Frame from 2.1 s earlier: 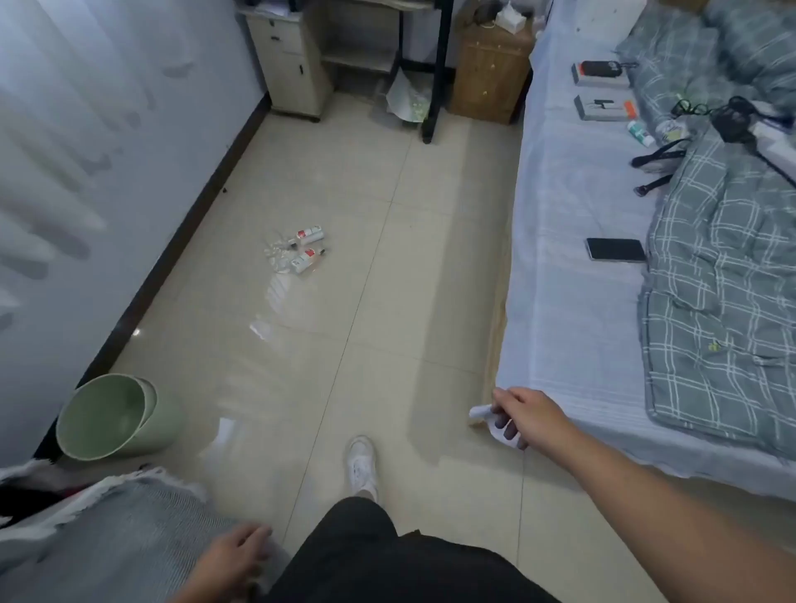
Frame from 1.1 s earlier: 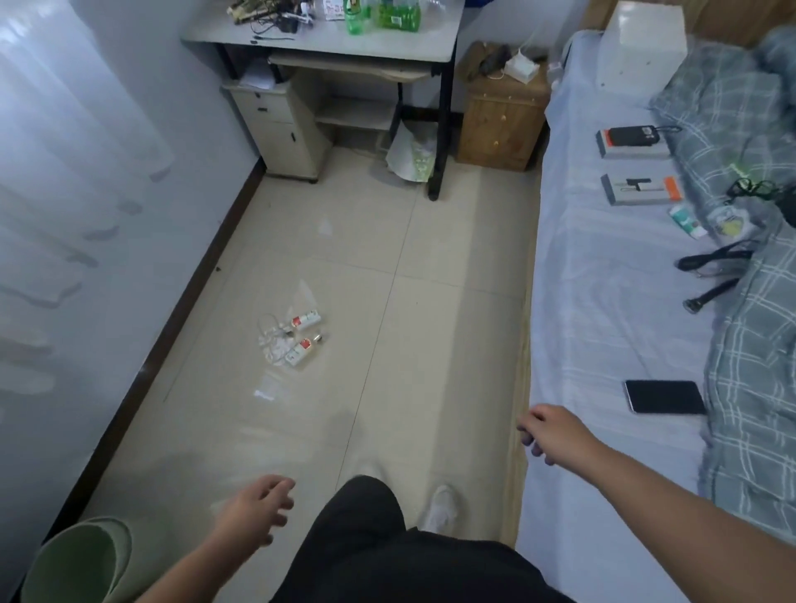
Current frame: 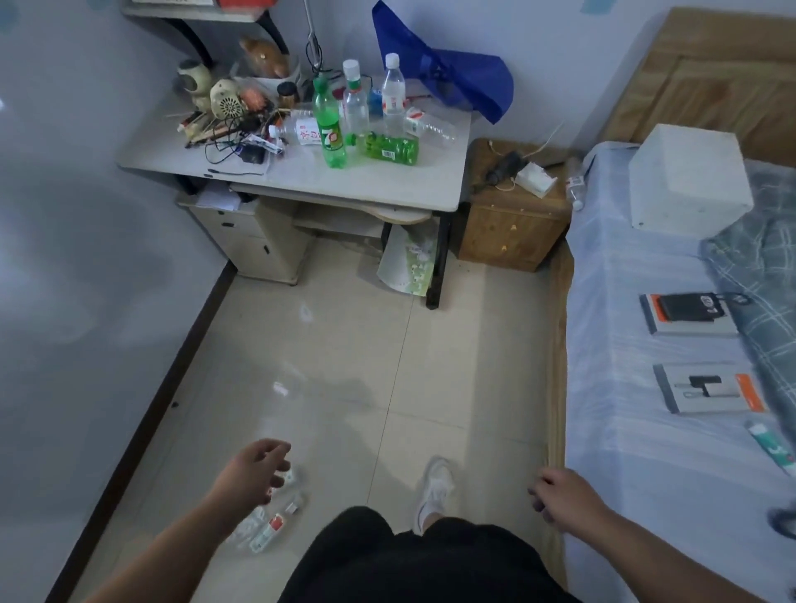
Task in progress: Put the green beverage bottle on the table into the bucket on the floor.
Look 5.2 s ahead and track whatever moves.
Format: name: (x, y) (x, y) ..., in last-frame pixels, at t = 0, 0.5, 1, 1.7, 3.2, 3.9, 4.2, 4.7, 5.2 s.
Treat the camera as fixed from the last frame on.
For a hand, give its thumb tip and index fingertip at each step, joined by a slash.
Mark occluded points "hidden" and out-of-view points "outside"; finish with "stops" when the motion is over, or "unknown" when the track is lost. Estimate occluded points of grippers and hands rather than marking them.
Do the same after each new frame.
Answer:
green 7-Up bottle: (330, 124) (330, 124) (330, 124) (330, 124) (304, 159) (351, 344) (419, 432) (456, 541) outside
green tea bottle with bright green cap: (387, 148) (387, 148) (387, 148) (387, 148) (385, 148) (354, 217) (343, 272) (304, 363) outside
left hand: (283, 451)/(289, 455) (278, 360)/(281, 366) (309, 195)/(314, 202) (325, 180)/(330, 181) (316, 147)/(304, 147) (353, 324)/(345, 334) (404, 412)/(408, 430) (430, 554)/(441, 552) outside
right hand: (533, 489)/(535, 508) (458, 279)/(458, 288) (483, 282)/(482, 292) (439, 132)/(438, 139) (397, 157)/(402, 153) (377, 210)/(364, 218) (367, 265)/(355, 267) (322, 363)/(316, 358) outside/(170, 599)

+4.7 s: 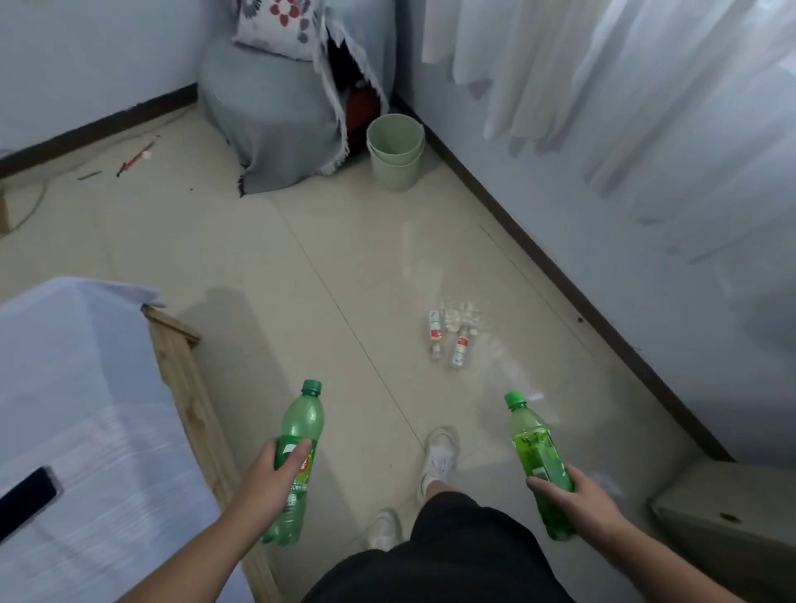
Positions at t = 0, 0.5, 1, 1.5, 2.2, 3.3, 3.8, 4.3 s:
green 7-Up bottle: (296, 463) (259, 381) (245, 185) (265, 113) (297, 21) (386, 137) (383, 158) (384, 158)
green tea bottle with bright green cap: (540, 466) (436, 258) (418, 200) (423, 112) (422, 41) (399, 145) (396, 163) (397, 162)
left hand: (308, 438)/(303, 444) (269, 357)/(264, 370) (255, 171)/(254, 185) (275, 101)/(270, 120) (310, 17)/(305, 29) (391, 132)/(393, 139) (389, 154)/(387, 161) (387, 153)/(386, 161)
right hand: (527, 485)/(538, 483) (427, 267)/(440, 271) (402, 208)/(421, 209) (412, 110)/(430, 126) (409, 37)/(422, 50) (394, 136)/(398, 145) (394, 155)/(397, 160) (398, 155)/(398, 158)

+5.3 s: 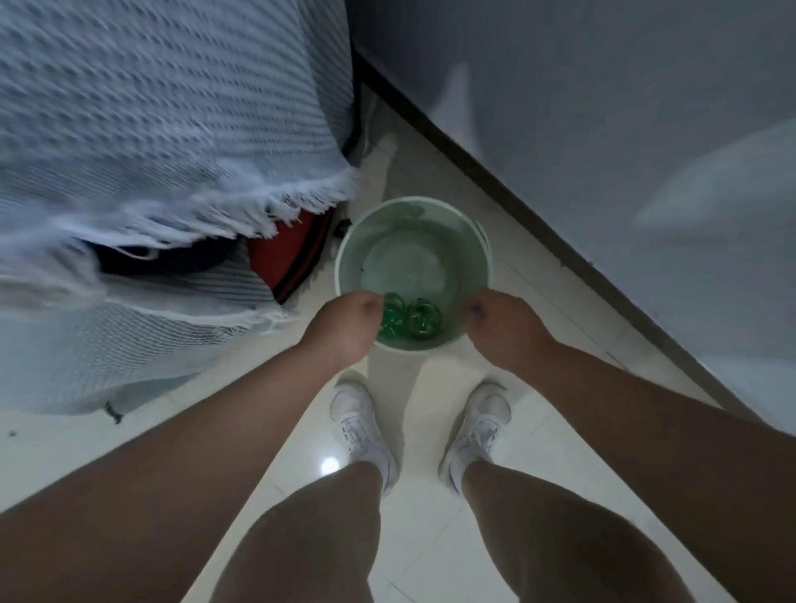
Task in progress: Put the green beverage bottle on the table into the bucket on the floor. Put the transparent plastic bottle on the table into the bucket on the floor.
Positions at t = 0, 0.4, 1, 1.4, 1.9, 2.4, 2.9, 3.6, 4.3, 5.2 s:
left hand: (375, 301)/(385, 321) outside unknown
right hand: (472, 310)/(472, 324) outside unknown

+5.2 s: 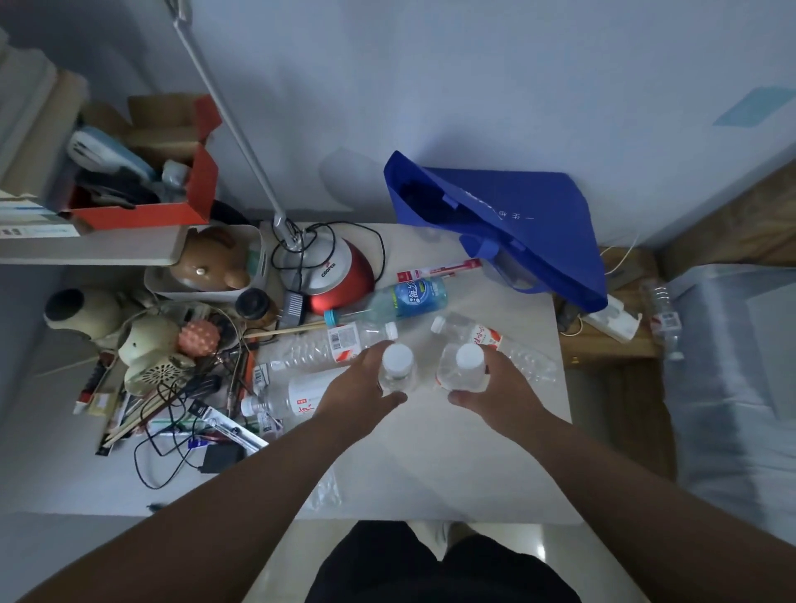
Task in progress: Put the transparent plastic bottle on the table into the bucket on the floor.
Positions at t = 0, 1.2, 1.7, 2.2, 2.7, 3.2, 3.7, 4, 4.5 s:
clear bottle with green neck label: (397, 373) outside outside outside outside hidden hidden hidden outside
clear water bottle with red and white label: (464, 370) outside outside outside outside outside hidden hidden outside
left hand: (407, 401)/(395, 343) outside outside outside outside unknown
right hand: (444, 396)/(462, 352) outside outside outside outside outside unknown

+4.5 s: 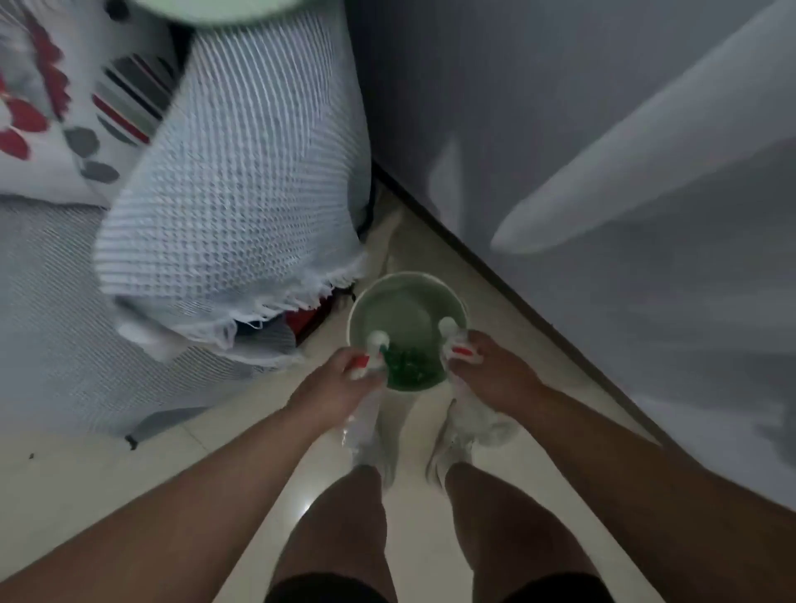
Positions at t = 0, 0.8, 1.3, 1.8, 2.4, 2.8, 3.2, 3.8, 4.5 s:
clear bottle with green neck label: (367, 389) (376, 350) (375, 342) (374, 333) (374, 333) hidden hidden hidden hidden
clear water bottle with red and white label: (470, 377) (441, 358) (437, 350) (433, 341) (433, 341) hidden hidden hidden hidden
left hand: (389, 369)/(369, 353) (389, 335)/(381, 331) (389, 343)/(382, 345) (318, 437)/(326, 431) outside outside outside unknown
right hand: (447, 355)/(462, 333) (419, 339)/(426, 341) (428, 337)/(437, 346) (555, 466)/(546, 472) outside outside outside outside unknown

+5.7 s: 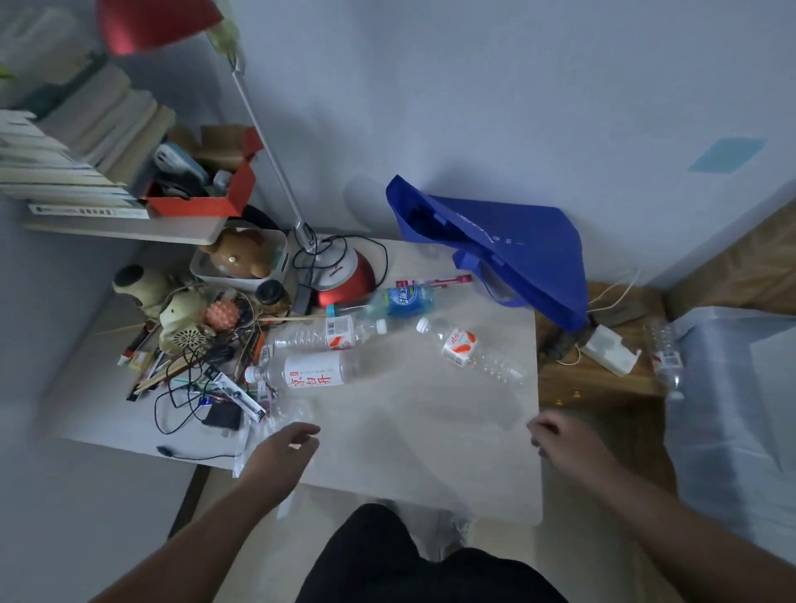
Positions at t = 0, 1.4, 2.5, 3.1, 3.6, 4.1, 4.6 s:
clear bottle with red Chinese characters on white label: (310, 370) (306, 414) outside outside hidden hidden hidden
clear ribbed water bottle with red and white label: (471, 351) (452, 386) outside outside outside outside hidden
left hand: (315, 441)/(322, 433) (326, 432)/(287, 396) outside outside unknown
right hand: (528, 426)/(524, 433) (449, 415)/(460, 390) outside outside outside unknown

